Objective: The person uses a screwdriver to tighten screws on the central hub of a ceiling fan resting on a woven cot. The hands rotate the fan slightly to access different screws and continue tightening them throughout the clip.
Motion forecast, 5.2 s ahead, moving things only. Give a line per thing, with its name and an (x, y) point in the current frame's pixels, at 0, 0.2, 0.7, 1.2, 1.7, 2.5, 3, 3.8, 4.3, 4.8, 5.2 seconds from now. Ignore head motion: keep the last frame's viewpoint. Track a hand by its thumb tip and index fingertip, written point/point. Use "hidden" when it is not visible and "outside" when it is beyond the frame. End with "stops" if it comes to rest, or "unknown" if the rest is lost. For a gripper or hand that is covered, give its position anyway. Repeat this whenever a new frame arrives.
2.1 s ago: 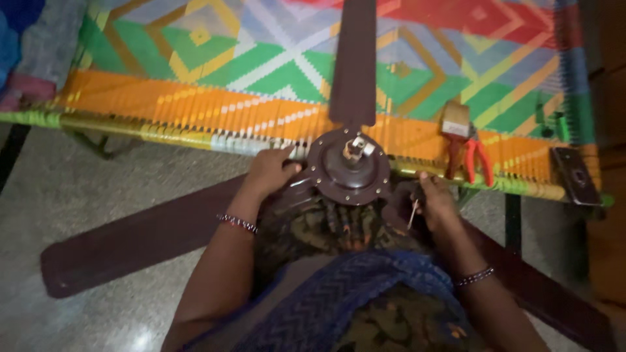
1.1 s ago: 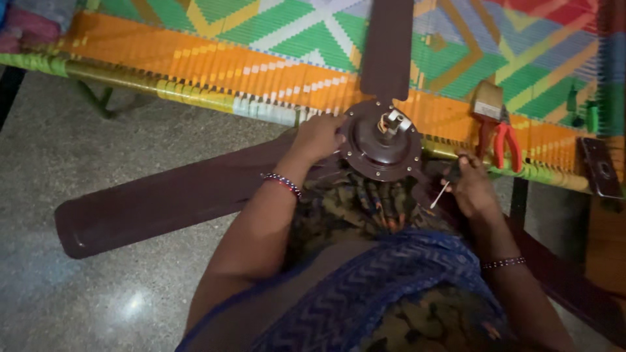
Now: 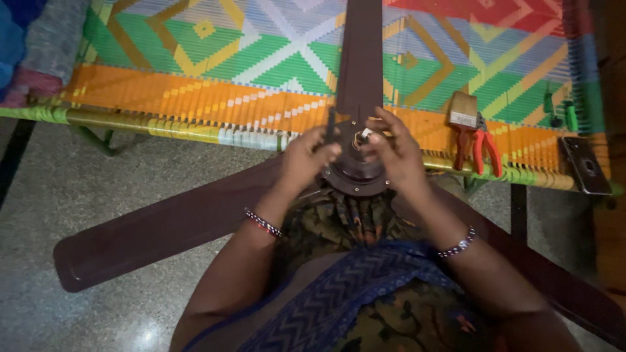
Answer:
black-handled screwdriver: (330, 135) (306, 124) (314, 129) (314, 131) (316, 131) (323, 136) (331, 145) (313, 136) (317, 135) (314, 135) (325, 133)
left hand: (337, 150)/(334, 135) (316, 129)/(312, 123) (323, 137)/(318, 130) (328, 136)/(318, 128) (331, 131)/(323, 130) (322, 115)/(331, 122) (338, 134)/(333, 146) (300, 108)/(308, 119) (314, 110)/(321, 122) (319, 112)/(319, 113) (318, 110)/(331, 121)
right hand: (376, 135)/(379, 112) (401, 155)/(395, 149) (422, 170)/(416, 166) (417, 172)/(412, 169) (415, 170)/(410, 167) (413, 172)/(409, 168) (414, 173)/(409, 168) (411, 173)/(408, 168) (404, 173)/(404, 167) (400, 173)/(402, 166) (398, 175)/(399, 167)

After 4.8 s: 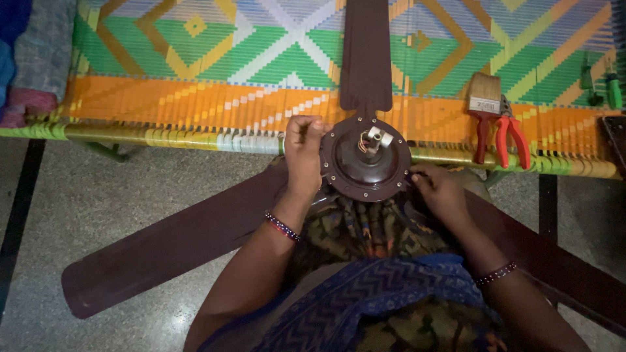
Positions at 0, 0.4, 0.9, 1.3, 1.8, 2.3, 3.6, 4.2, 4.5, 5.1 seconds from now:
black-handled screwdriver: (315, 145) (326, 142) (326, 145) (313, 145) (326, 150) (322, 149) (335, 153) (330, 145) (335, 149) (346, 157)
left hand: (319, 120)/(319, 121) (317, 118)/(333, 129) (325, 121)/(329, 147) (306, 117)/(310, 131) (332, 130)/(329, 144) (326, 129)/(323, 144) (346, 136)/(335, 154) (322, 122)/(332, 138) (330, 130)/(338, 151) (359, 144)/(361, 157)

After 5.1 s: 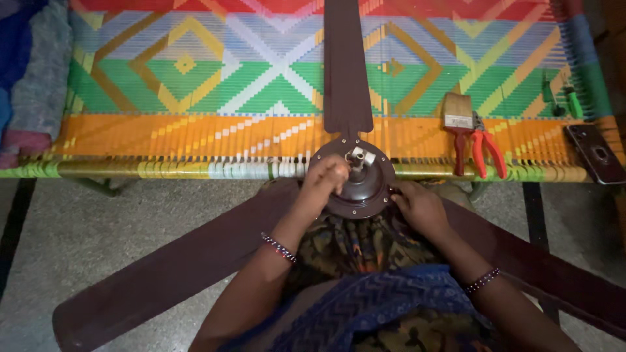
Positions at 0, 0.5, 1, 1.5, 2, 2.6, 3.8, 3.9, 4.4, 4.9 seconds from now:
black-handled screwdriver: (331, 179) (316, 171) (320, 170) (325, 177) (314, 171) (312, 174) (316, 174) (319, 172) (321, 167) (326, 176)
left hand: (341, 166)/(345, 178) (319, 154)/(326, 146) (310, 155)/(325, 165) (330, 155)/(323, 181) (315, 151)/(320, 164) (308, 154)/(313, 167) (313, 153)/(320, 167) (322, 152)/(329, 165) (331, 153)/(335, 154) (328, 156)/(323, 178)

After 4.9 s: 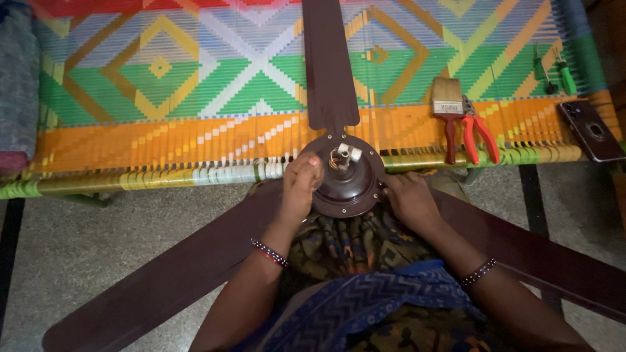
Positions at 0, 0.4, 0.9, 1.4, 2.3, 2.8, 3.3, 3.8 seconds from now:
black-handled screwdriver: (313, 177) (309, 180) (300, 169) (293, 172) (293, 172) (290, 176) (297, 176) (299, 196)
brown three-blade ceiling fan: (341, 176) (341, 177) (334, 176) (334, 176) (334, 176) (336, 176) (335, 178) (337, 190)
left hand: (314, 156)/(310, 179) (317, 165)/(309, 181) (287, 152)/(305, 158) (276, 150)/(297, 159) (276, 151)/(294, 158) (268, 158)/(287, 160) (286, 154)/(300, 171) (294, 176)/(298, 195)
right hand: (387, 191)/(384, 178) (386, 189)/(384, 178) (407, 169)/(401, 166) (397, 174)/(394, 168) (388, 184)/(383, 178) (387, 185)/(382, 179) (387, 189)/(379, 183) (403, 170)/(399, 166)

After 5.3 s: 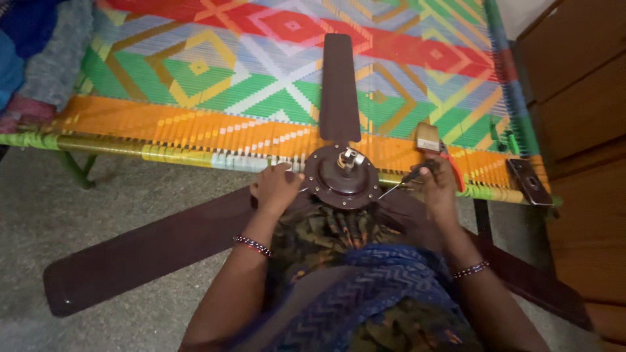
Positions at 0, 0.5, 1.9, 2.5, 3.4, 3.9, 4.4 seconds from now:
black-handled screwdriver: (407, 179) (400, 176) (384, 167) (392, 170) (403, 171) stops
left hand: (302, 177)/(289, 167) (304, 187)/(290, 178) (305, 206)/(294, 172) stops
right hand: (422, 170)/(427, 158) (409, 172)/(413, 159) (384, 172)/(383, 158) (387, 171)/(396, 155) (406, 169)/(418, 153) stops

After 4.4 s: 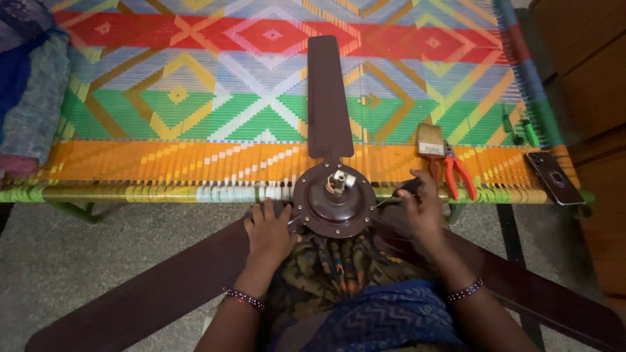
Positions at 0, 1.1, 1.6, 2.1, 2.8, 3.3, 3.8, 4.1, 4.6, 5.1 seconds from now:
black-handled screwdriver: (401, 193) (388, 194) (414, 191) (406, 195) (389, 142) (348, 141) (342, 137) (336, 133) (331, 133) (359, 135)
left hand: (299, 239)/(287, 205) (297, 241)/(286, 207) (302, 245)/(290, 209) (311, 247)/(294, 206) (311, 245)/(301, 206) (294, 230)/(277, 197) (294, 230)/(278, 200) (295, 230)/(279, 199) (294, 230)/(278, 198) (299, 235)/(282, 199)
right hand: (401, 191)/(413, 171) (385, 196)/(394, 178) (409, 190)/(432, 169) (403, 191)/(427, 176) (381, 143)/(402, 121) (348, 139)/(356, 117) (340, 138)/(344, 117) (333, 135)/(336, 118) (324, 129)/(337, 111) (354, 134)/(364, 114)

